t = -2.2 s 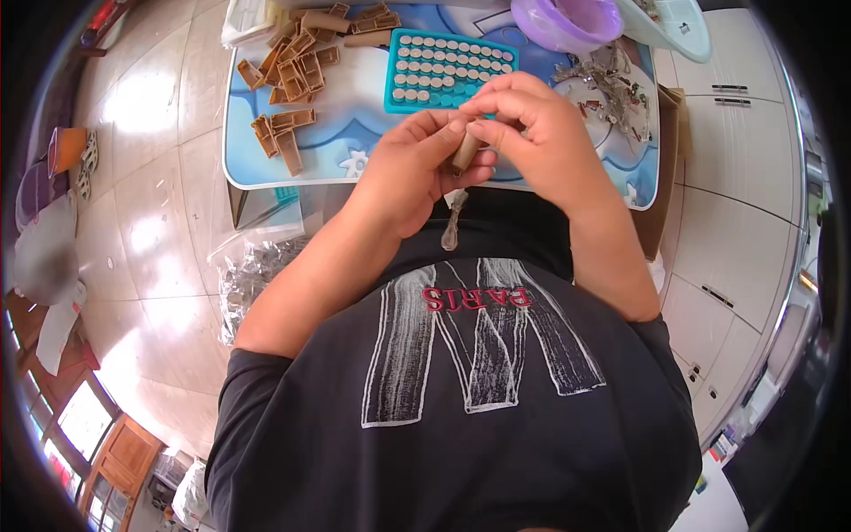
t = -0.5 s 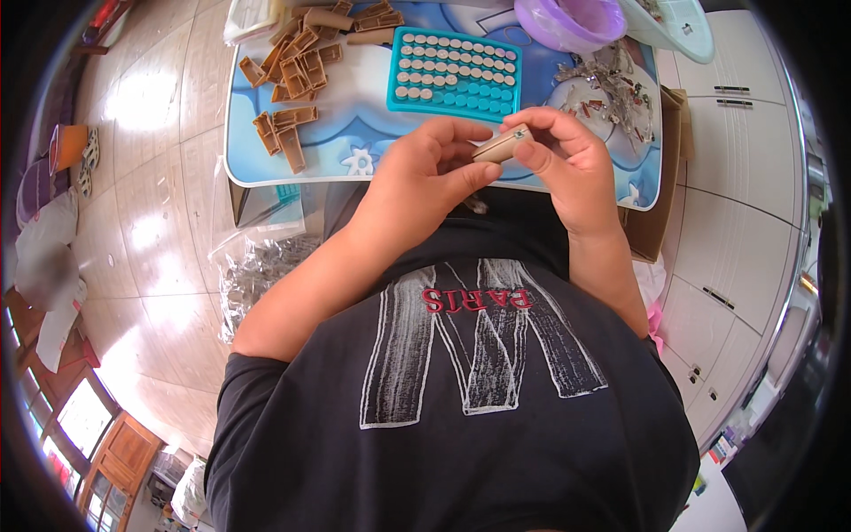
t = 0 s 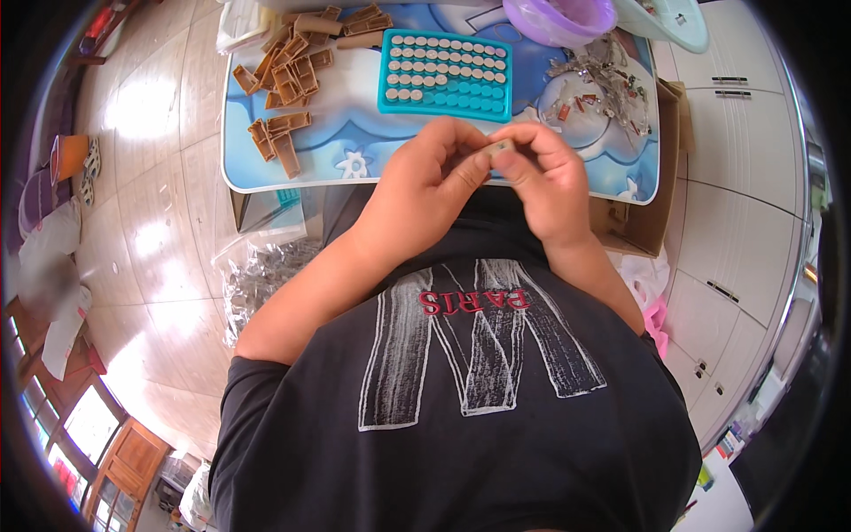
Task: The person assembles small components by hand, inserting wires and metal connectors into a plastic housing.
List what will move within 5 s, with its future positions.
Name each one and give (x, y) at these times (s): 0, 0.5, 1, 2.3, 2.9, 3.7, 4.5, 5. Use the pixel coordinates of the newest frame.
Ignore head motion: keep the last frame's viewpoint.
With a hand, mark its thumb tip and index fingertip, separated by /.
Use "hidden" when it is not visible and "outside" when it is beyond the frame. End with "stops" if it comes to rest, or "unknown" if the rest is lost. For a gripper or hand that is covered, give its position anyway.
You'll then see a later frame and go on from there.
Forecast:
brown plastic housing base: (493, 153) (465, 156) (460, 154) hidden (462, 158) (464, 161) (456, 158) (454, 142)
tan rounded housing cover: (497, 149) (469, 153) (464, 153) hidden (466, 158) (468, 161) (460, 158) (458, 142)
bundled LED wire string: (461, 218) (454, 233) (451, 234) hidden (473, 227) (493, 236) (474, 222) (458, 220)
small translucent insulating tab: hidden hidden (538, 153) (535, 146) (521, 148) (496, 153) (511, 156) (505, 152)
left hand: (481, 158)/(474, 146) (463, 139)/(481, 128) (454, 124)/(477, 127) unknown
right hand: (500, 152)/(497, 131) (534, 176)/(566, 130) (527, 180)/(559, 132) (533, 155)/(540, 142) (523, 152)/(510, 125) (509, 150)/(511, 142) (516, 155)/(522, 150) (467, 201)/(469, 195)

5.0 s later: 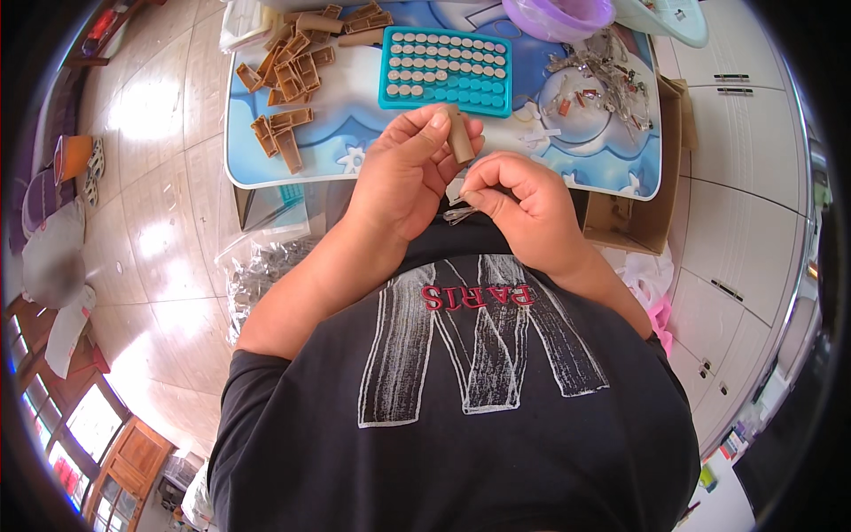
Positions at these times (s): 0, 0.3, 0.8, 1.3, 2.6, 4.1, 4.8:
brown plastic housing base: (456, 137) (457, 137) (467, 152) (470, 160) (478, 163) hidden hidden
tan rounded housing cover: (460, 137) (461, 137) (471, 152) (474, 160) (482, 161) hidden hidden
brown plastic housing base: (265, 136) (265, 136) (265, 136) (265, 136) (265, 136) (271, 120) hidden
left hand: (436, 113)/(454, 110) (434, 111)/(459, 109) (455, 126)/(476, 122) (464, 136)/(487, 133) (473, 138)/(492, 134) (260, 98)/(276, 83) (389, 108)/(397, 117)
right hand: (469, 195)/(471, 190) (464, 204)/(465, 196) (510, 148)/(517, 142) (501, 154)/(506, 143) (499, 162)/(509, 156) (575, 116)/(561, 100) (621, 90)/(610, 76)

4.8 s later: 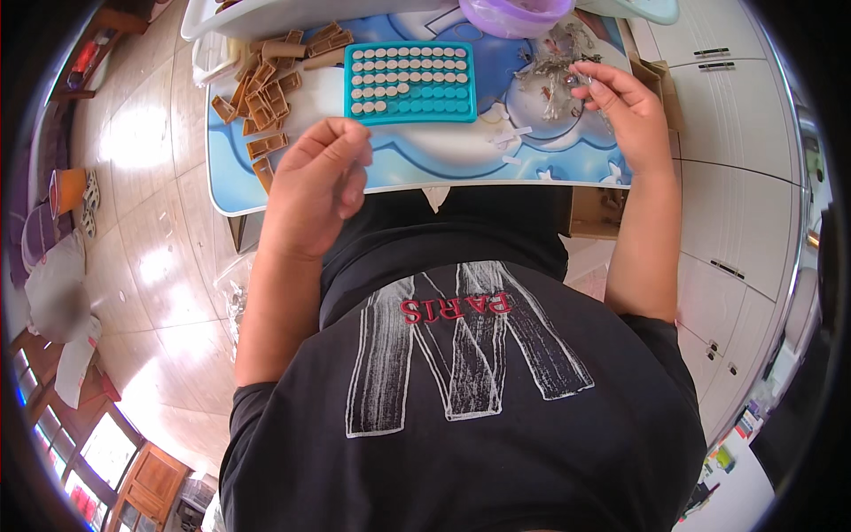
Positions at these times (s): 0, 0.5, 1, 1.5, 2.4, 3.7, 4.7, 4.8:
bundled LED wire string: hidden (588, 74) (633, 55) (604, 44) (446, 208) (451, 263) (446, 223) (444, 234)
left hand: (353, 128)/(362, 136) (399, 143)/(408, 150) (402, 147)/(409, 154) (408, 144)/(418, 155) (461, 178)/(457, 159) (454, 160)/(459, 167) (390, 127)/(439, 125) (403, 127)/(443, 127)
right hand: (591, 80)/(579, 66) (574, 74)/(576, 54) (653, 52)/(656, 37) (696, 69)/(684, 46) (486, 169)/(467, 187) (478, 149)/(483, 143) (439, 157)/(449, 152) (438, 155)/(449, 150)

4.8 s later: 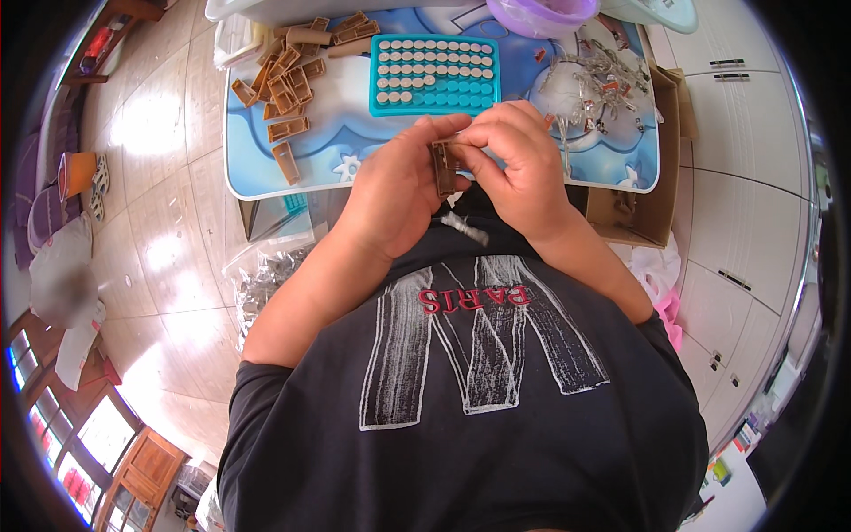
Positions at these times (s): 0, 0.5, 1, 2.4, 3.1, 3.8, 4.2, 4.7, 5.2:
brown plastic housing base: (445, 169) (445, 173) (449, 177) (423, 141) (416, 138) (429, 152) (438, 158) stops
bundled LED wire string: (464, 227) (477, 233) (459, 242) (453, 248) (447, 246) (443, 203) (446, 210) (444, 219) (444, 227)
left hand: (428, 119)/(467, 122) (431, 125)/(471, 129) (443, 137)/(462, 124) (406, 114)/(419, 88) (403, 112)/(413, 82) (415, 121)/(426, 89) (430, 126)/(446, 98) (430, 125)/(451, 102) (428, 125)/(452, 107)
right hand: (461, 148)/(473, 144) (459, 155)/(472, 152) (465, 149)/(473, 147) (447, 197)/(439, 171) (441, 192)/(422, 161) (444, 176)/(436, 153) (462, 164)/(455, 154) (462, 166)/(454, 156) (465, 162)/(458, 150)

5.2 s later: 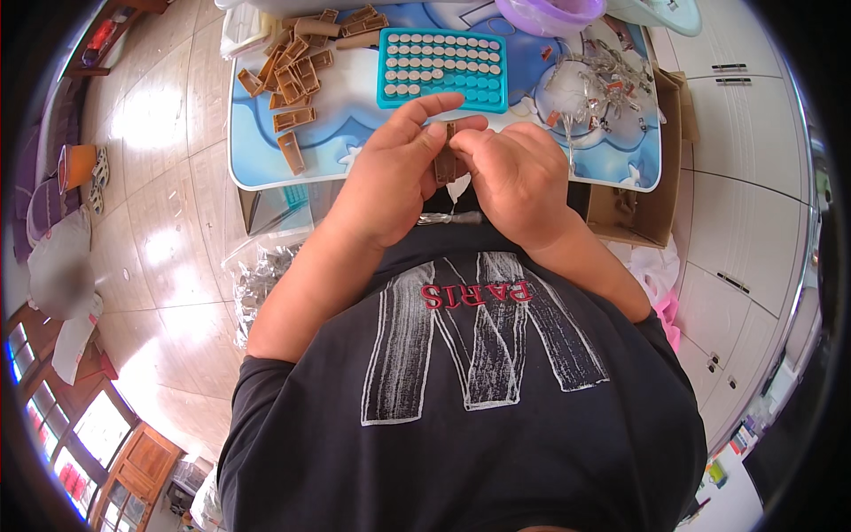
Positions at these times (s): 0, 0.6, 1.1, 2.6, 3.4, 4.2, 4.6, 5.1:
brown plastic housing base: (445, 153) (451, 175) (439, 153) (406, 136) stops
bundled LED wire string: (449, 218) (456, 234) (435, 226) (414, 208) (419, 195) stops
silver button battery: hidden (415, 89) (415, 89) (408, 119) (410, 122) (409, 122) (409, 122) (337, 132)
silver button battery: (437, 73) (437, 73) (437, 73) (437, 73) (439, 75) (403, 115) (406, 117) (333, 126)
silver button battery: (425, 76) (425, 76) (425, 76) (425, 76) (425, 76) (425, 76) (428, 77) (407, 111)
left hand: (436, 117)/(459, 100) (456, 143)/(464, 116) (438, 136)/(451, 127) (397, 117)/(412, 108) stops
right hand: (472, 155)/(465, 142) (469, 154)/(470, 142) (462, 136)/(467, 131) (420, 122)/(429, 115) (450, 80)/(448, 69) (422, 116)/(427, 110) (442, 78)/(437, 65) (423, 116)/(425, 106)

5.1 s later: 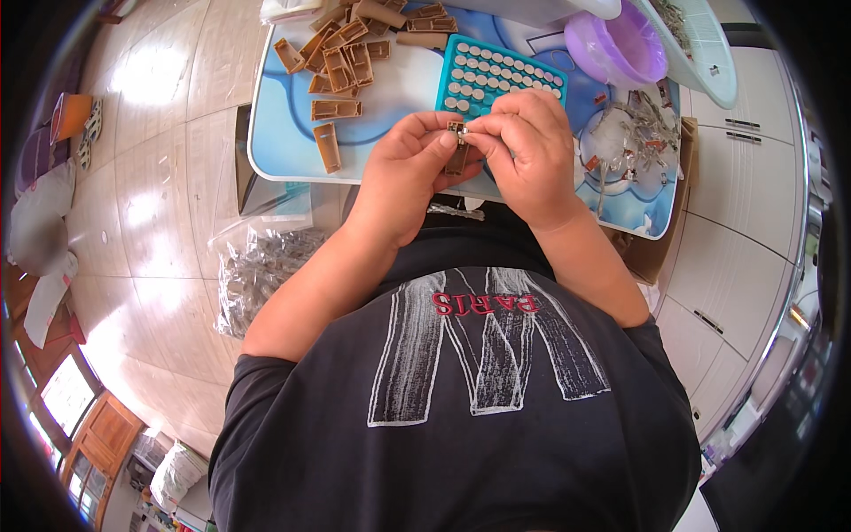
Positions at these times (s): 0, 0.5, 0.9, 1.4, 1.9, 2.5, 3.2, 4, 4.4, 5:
brown plastic housing base: (456, 148) (425, 149) (217, 167) (413, 161) (500, 177) (497, 169) (493, 162) (514, 165) (546, 183) (524, 185)
tan rounded housing cover: (328, 148) (328, 148) (327, 154) (429, 182) (529, 171) (520, 172) (517, 169) (520, 163) (549, 179) (529, 183)
bundled LED wire string: (456, 211) (445, 215) (427, 222) (404, 231) (487, 237) (480, 254) (487, 236) (494, 253) (478, 249) (465, 248)
silver button battery: (390, 137) (297, 144) (215, 159) hidden hidden hidden hidden hidden hidden hidden
silver button battery: (390, 131) (295, 137) (209, 153) hidden hidden hidden hidden hidden hidden hidden
silver button battery: (464, 130) (336, 126) (205, 145) hidden hidden hidden hidden hidden hidden hidden
left hand: (451, 131)/(458, 122) (421, 124)/(429, 119) (183, 162)/(204, 119) (404, 156)/(417, 143) (506, 153)/(522, 157) (499, 142)/(519, 139) (489, 140)/(517, 132) (523, 165)/(530, 140) (532, 195)/(522, 171) (519, 181)/(522, 163)
right hand: (476, 137)/(483, 129) (467, 143)/(463, 114) (338, 180)/(309, 132) (424, 196)/(402, 108) (510, 204)/(528, 135) (499, 206)/(546, 130) (502, 197)/(545, 122) (502, 195)/(547, 122) (570, 185)/(559, 152) (551, 179)/(543, 154)

